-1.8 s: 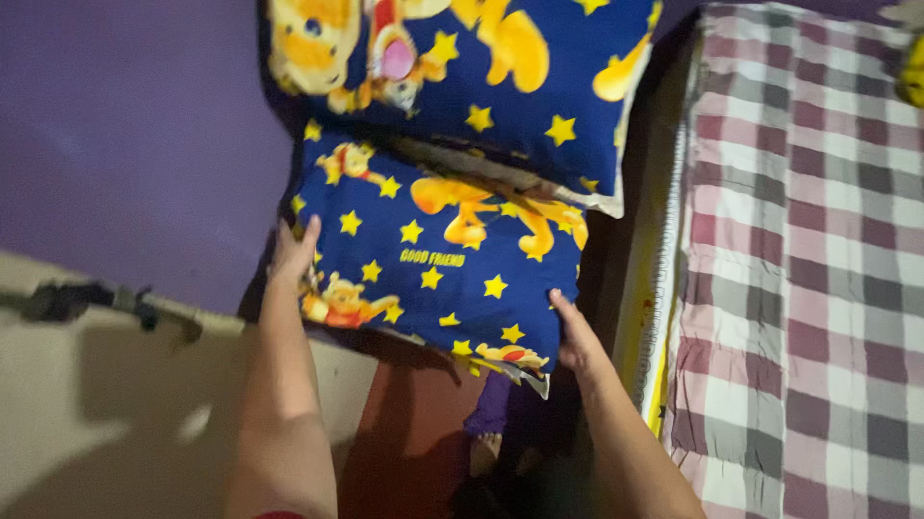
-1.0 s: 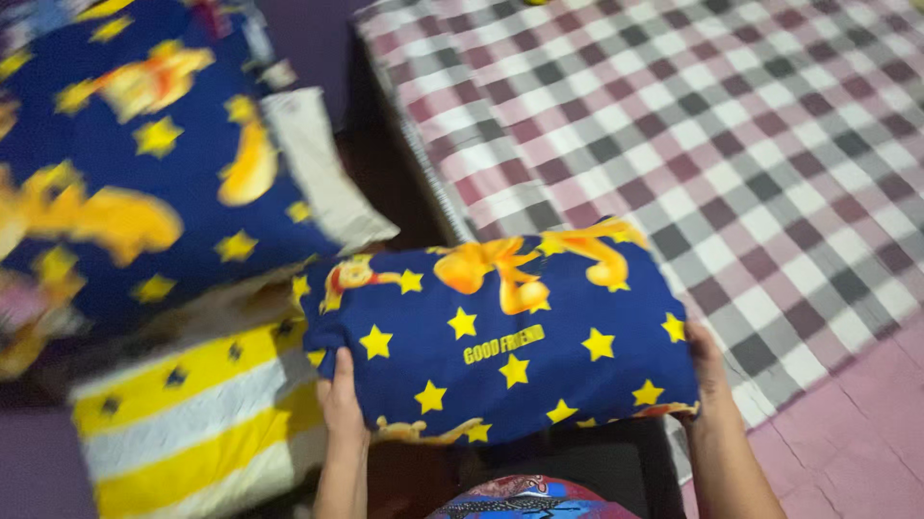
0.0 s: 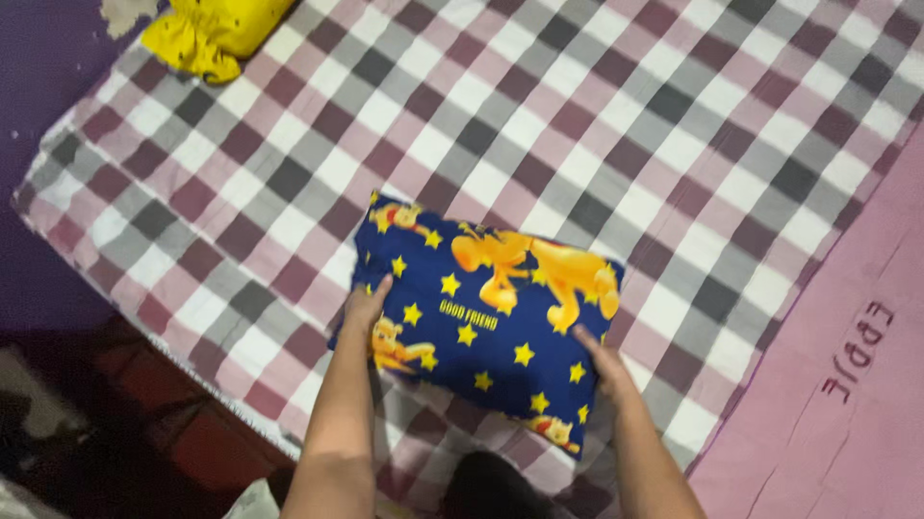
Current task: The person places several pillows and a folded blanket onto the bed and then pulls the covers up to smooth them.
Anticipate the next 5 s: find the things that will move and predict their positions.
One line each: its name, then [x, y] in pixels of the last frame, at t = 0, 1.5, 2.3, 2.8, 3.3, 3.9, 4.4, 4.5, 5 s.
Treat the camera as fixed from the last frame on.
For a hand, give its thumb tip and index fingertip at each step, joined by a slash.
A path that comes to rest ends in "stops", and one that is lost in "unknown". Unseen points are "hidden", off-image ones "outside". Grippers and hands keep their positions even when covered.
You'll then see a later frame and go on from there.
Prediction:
small blue Good Friend pillow with yellow stars: [481, 314] outside outside outside stops
left hand: [390, 280]/[355, 277] outside outside outside [287, 19]/[281, 34] [251, 286]/[250, 286] [91, 397]/[104, 395] [76, 415]/[89, 410] outside
right hand: [576, 330]/[574, 333] [646, 67]/[644, 78] outside outside outside [200, 172]/[212, 191] outside outside outside

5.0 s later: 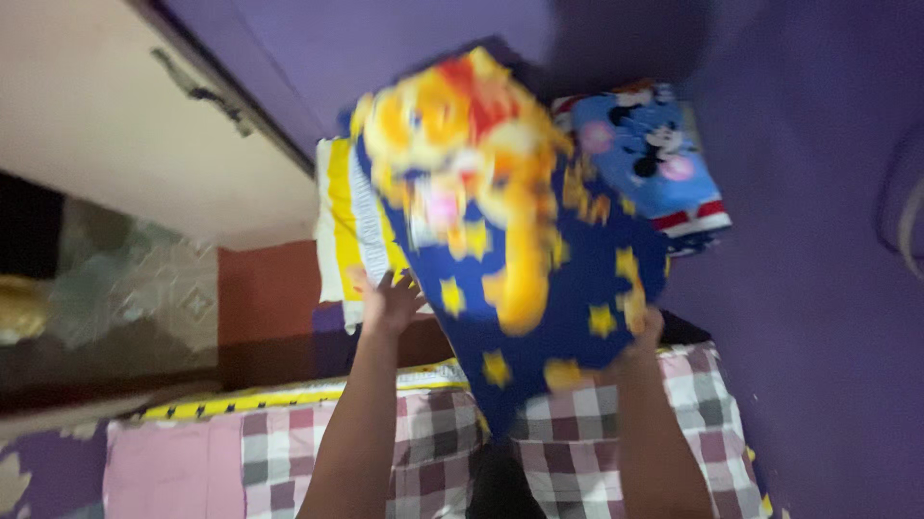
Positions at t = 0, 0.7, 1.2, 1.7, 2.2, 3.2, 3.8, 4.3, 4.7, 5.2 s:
large blue Winnie the Pooh pillow: [505, 238] outside outside outside outside outside stops
navy pillow with small moons and stars: [495, 287] [495, 287] [495, 287] [495, 287] [495, 287] [495, 287] [495, 287] [495, 287] [503, 167] [464, 226]
left hand: [360, 267]/[399, 262] [441, 469]/[471, 455] outside outside outside outside [463, 468]/[469, 460] [426, 324]/[432, 319] [423, 318]/[431, 314] [327, 257]/[369, 250]
right hand: [646, 302]/[625, 277] outside outside outside outside outside [527, 502]/[523, 487] [480, 324]/[479, 325] [527, 245]/[523, 250] [540, 339]/[543, 317]

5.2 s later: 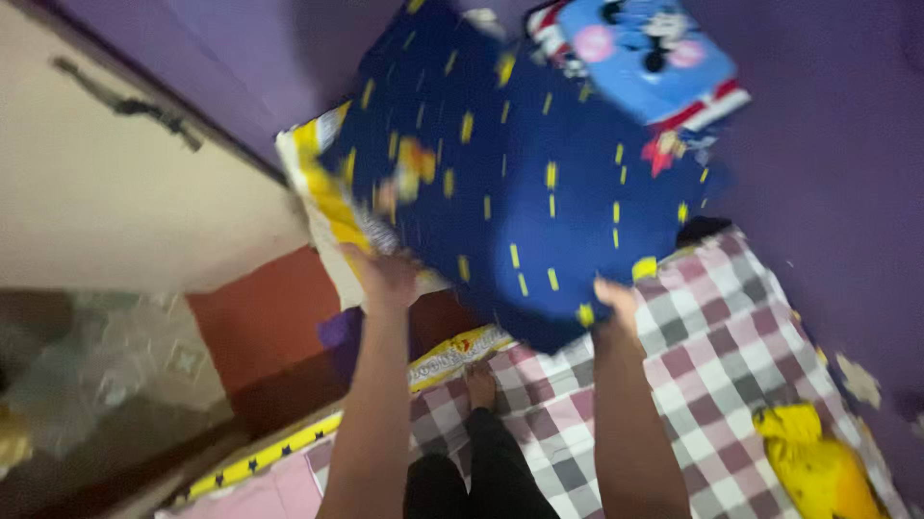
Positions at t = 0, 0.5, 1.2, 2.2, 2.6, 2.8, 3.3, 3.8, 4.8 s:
navy pillow with small moons and stars: [520, 180] [632, 502] outside outside stops
white floral pillow: [579, 251] [579, 251] [579, 251] [579, 251] [579, 251] [579, 251] [579, 251] [579, 251] [506, 93]
left hand: [345, 247]/[386, 229] [532, 392]/[535, 373] outside outside outside outside outside/[483, 518] [464, 449]/[470, 436] [415, 237]/[423, 237]
right hand: [598, 288]/[593, 264] outside outside outside outside outside outside [522, 466]/[513, 466] [505, 153]/[509, 157]

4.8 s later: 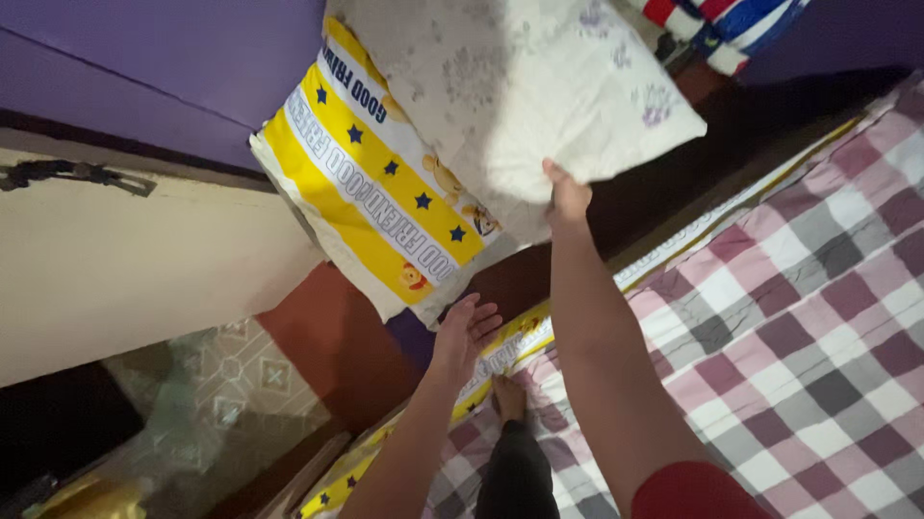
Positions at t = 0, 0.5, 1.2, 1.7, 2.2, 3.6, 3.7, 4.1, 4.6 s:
white floral pillow: [527, 94] [598, 241] outside outside outside outside outside outside outside
left hand: [466, 304]/[475, 296] [423, 282]/[443, 285] outside outside outside outside outside outside outside
right hand: [546, 161]/[551, 160] [689, 428]/[696, 396] outside outside outside outside outside outside outside

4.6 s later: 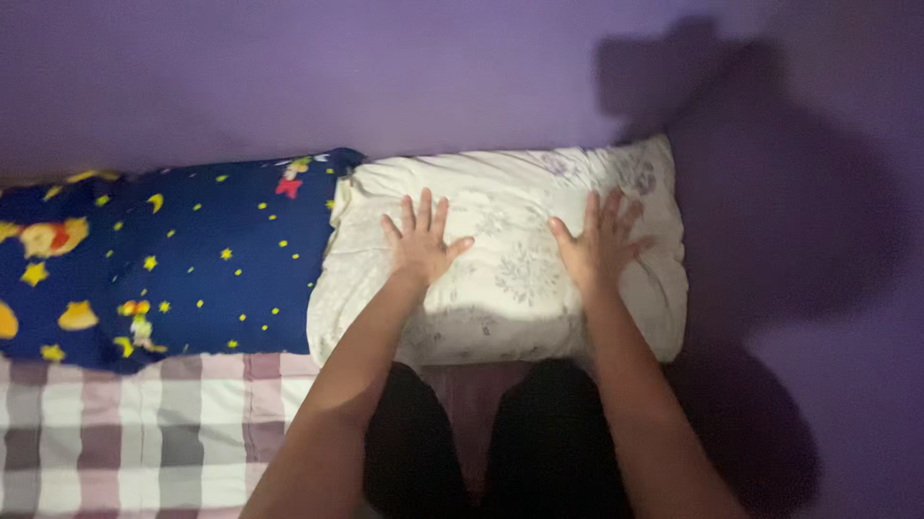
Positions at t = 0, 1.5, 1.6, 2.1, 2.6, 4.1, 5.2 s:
navy pillow with small moons and stars: [219, 259] [219, 259] [222, 246] [198, 244] [133, 244] stops
white floral pillow: [505, 257] [442, 241] stops
left hand: [472, 240]/[443, 197] [165, 250]/[164, 255] [196, 254]/[173, 270] [191, 259]/[187, 267] [52, 288]/[77, 287] [244, 274]/[229, 241] outside
right hand: [547, 223]/[595, 191] [311, 219]/[343, 170] [265, 236]/[297, 189] [264, 261]/[305, 221] [115, 297]/[123, 231] [266, 270]/[298, 229] outside/[26, 462]

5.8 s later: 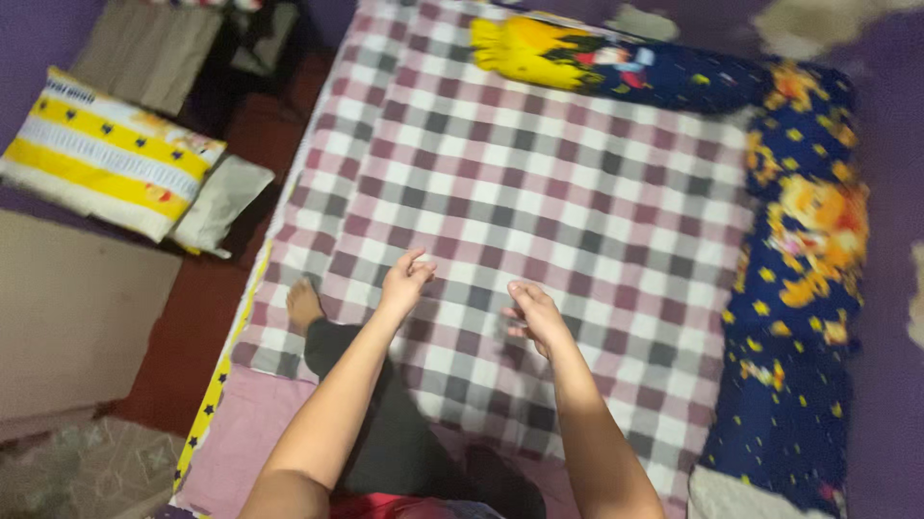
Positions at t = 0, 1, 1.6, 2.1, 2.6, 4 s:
yellow and white striped pillow: [113, 156] [113, 156] [132, 83] [258, 127] [386, 199] [819, 319]
left hand: [430, 268]/[423, 252] [238, 188]/[239, 188] [207, 205]/[213, 206] [225, 212]/[247, 211] [353, 210]/[367, 214] [750, 251]/[756, 251]
right hand: [512, 286]/[510, 285] [287, 180]/[293, 190] [218, 130]/[224, 139] [352, 135]/[347, 133] [469, 255]/[471, 253] [780, 432]/[797, 442]

